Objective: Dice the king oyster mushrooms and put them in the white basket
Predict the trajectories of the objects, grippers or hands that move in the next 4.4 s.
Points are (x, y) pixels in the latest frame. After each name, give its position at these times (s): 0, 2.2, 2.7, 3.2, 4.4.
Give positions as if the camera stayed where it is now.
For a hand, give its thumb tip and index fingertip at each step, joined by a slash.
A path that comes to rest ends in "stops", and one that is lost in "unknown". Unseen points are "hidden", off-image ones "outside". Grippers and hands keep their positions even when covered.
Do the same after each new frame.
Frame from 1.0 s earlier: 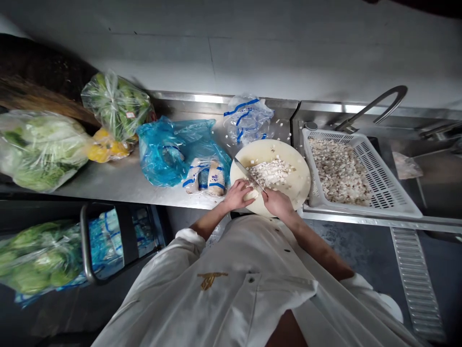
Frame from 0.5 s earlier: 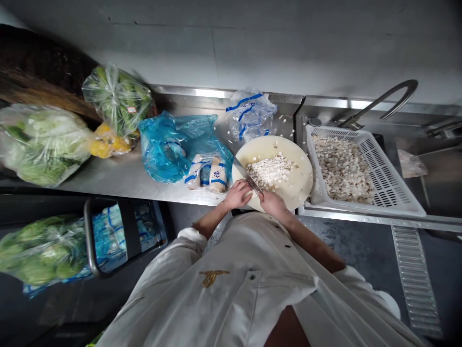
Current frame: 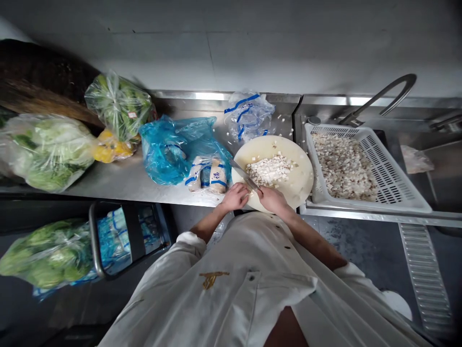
steel cleaver: (245, 177) hidden (342, 169) (284, 153) (310, 180)
first batch of diced mushroom: (269, 172) (269, 172) (269, 172) (273, 159) (305, 165)
left hand: (248, 197)/(250, 193) (385, 165)/(384, 160) (312, 189)/(309, 175) (273, 169)/(259, 150) (311, 164)/(308, 156)

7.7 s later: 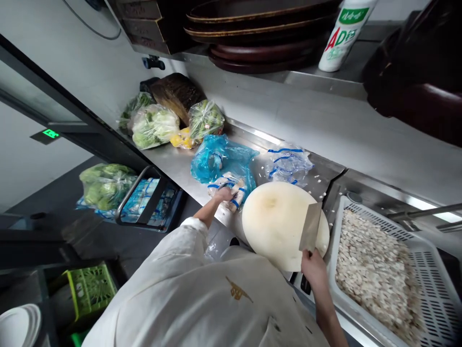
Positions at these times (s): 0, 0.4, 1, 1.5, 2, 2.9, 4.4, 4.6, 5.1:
steel cleaver: (310, 227) (307, 223) (286, 231) (283, 232) (283, 224) (281, 225) (275, 225) (280, 222) (307, 237)
king oyster mushroom: (227, 196) (257, 192) (277, 236) (275, 230) (278, 226) (279, 228) (277, 230) (279, 229) (285, 233)
left hand: (234, 191)/(231, 186) (255, 198)/(252, 190) (275, 241)/(276, 229) (275, 238)/(277, 227) (274, 235)/(276, 227) (274, 231)/(275, 225) (273, 229)/(274, 224) (271, 229)/(274, 224) (272, 226)/(287, 224)
right hand: (306, 249)/(304, 251) (303, 249)/(301, 251) (297, 263)/(297, 267) (293, 262)/(292, 266) (294, 255)/(294, 260) (291, 254)/(291, 254) (283, 250)/(282, 251) (288, 250)/(284, 251) (310, 267)/(307, 265)

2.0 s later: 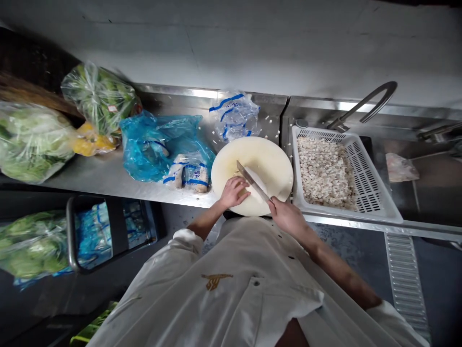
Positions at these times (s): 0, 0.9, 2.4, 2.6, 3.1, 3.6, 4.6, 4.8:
steel cleaver: (252, 182) (251, 184) (247, 187) (249, 182) (275, 182) (278, 182) (264, 185) (262, 180)
king oyster mushroom: (249, 186) (251, 187) (250, 190) (251, 188) (257, 188) (258, 189) (257, 185) (256, 186)
left hand: (249, 195)/(248, 187) (247, 192)/(247, 186) (246, 190)/(245, 186) (244, 191)/(245, 186) (245, 188)/(256, 180) (249, 190)/(256, 187) stops
right hand: (269, 204)/(271, 206) (267, 204)/(268, 203) (261, 204)/(260, 204) (264, 202)/(262, 204) (285, 203)/(282, 202) (287, 201)/(284, 203) (278, 203)/(276, 203) (275, 202)/(274, 202)

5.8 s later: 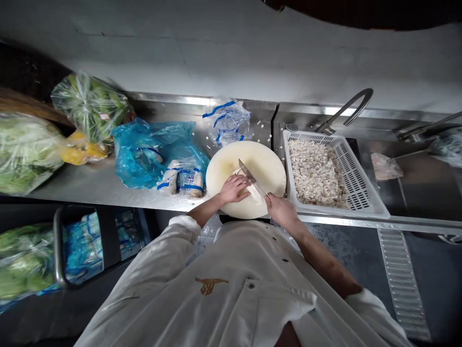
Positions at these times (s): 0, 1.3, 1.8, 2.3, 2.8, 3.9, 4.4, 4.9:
steel cleaver: (252, 179) (250, 179) (283, 168) (272, 177) (267, 176) (251, 169) (253, 173) (245, 169)
king oyster mushroom: (250, 187) (247, 184) (257, 183) (251, 177) (249, 180) (246, 179) (246, 181) (245, 184)
left hand: (249, 194)/(250, 185) (247, 192)/(247, 185) (254, 191)/(262, 176) (260, 183)/(255, 168) (256, 187)/(253, 171) (250, 190)/(245, 173) (245, 193)/(244, 179) (243, 192)/(244, 180)
right hand: (265, 198)/(267, 201) (262, 193)/(262, 197) (290, 190)/(287, 192) (281, 197)/(280, 199) (278, 195)/(277, 196) (261, 186)/(263, 187) (263, 191)/(264, 193) (257, 187)/(258, 188)

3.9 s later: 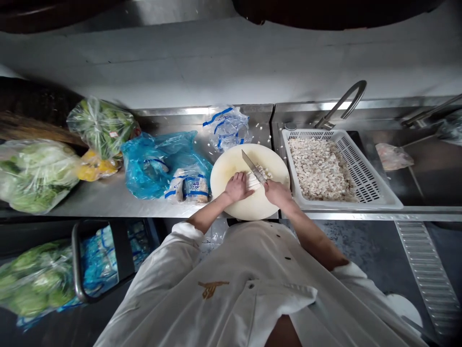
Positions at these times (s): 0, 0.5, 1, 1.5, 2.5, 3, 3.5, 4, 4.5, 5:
steel cleaver: (254, 170) (256, 173) (248, 170) (259, 169) (251, 177) (245, 172) (242, 172) (241, 177) (234, 177) (234, 180)
left hand: (255, 190)/(248, 174) (250, 194)/(248, 180) (248, 193)/(248, 181) (254, 178)/(255, 175) (251, 189)/(253, 182) (248, 196)/(249, 186) (247, 197)/(248, 187) (245, 199)/(246, 191) (243, 201)/(244, 192) (237, 200)/(240, 196)
right hand: (266, 185)/(267, 187) (268, 190)/(269, 192) (261, 186)/(262, 188) (272, 188)/(273, 190) (263, 192)/(265, 194) (258, 190)/(259, 191) (255, 190)/(257, 191) (253, 194)/(255, 194) (250, 196)/(252, 197) (249, 199)/(251, 200)

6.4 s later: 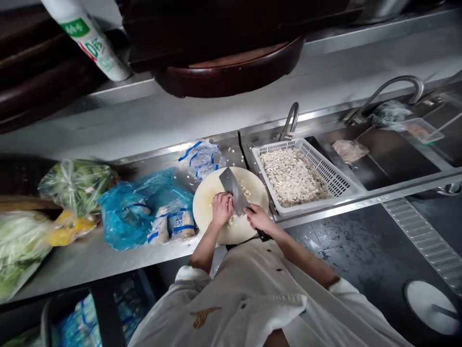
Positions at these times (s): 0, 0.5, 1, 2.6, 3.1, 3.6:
steel cleaver: (234, 190) (247, 195) (250, 204) (243, 190) (250, 205) (240, 203)
left hand: (231, 201)/(233, 198) (243, 194)/(240, 186) (244, 195)/(241, 189) (238, 213)/(217, 201) (244, 207)/(235, 196) (235, 191)/(231, 188)
right hand: (245, 208)/(245, 214) (260, 216)/(258, 214) (261, 225)/(256, 224) (258, 208)/(258, 208) (260, 218)/(263, 223) (249, 219)/(249, 222)

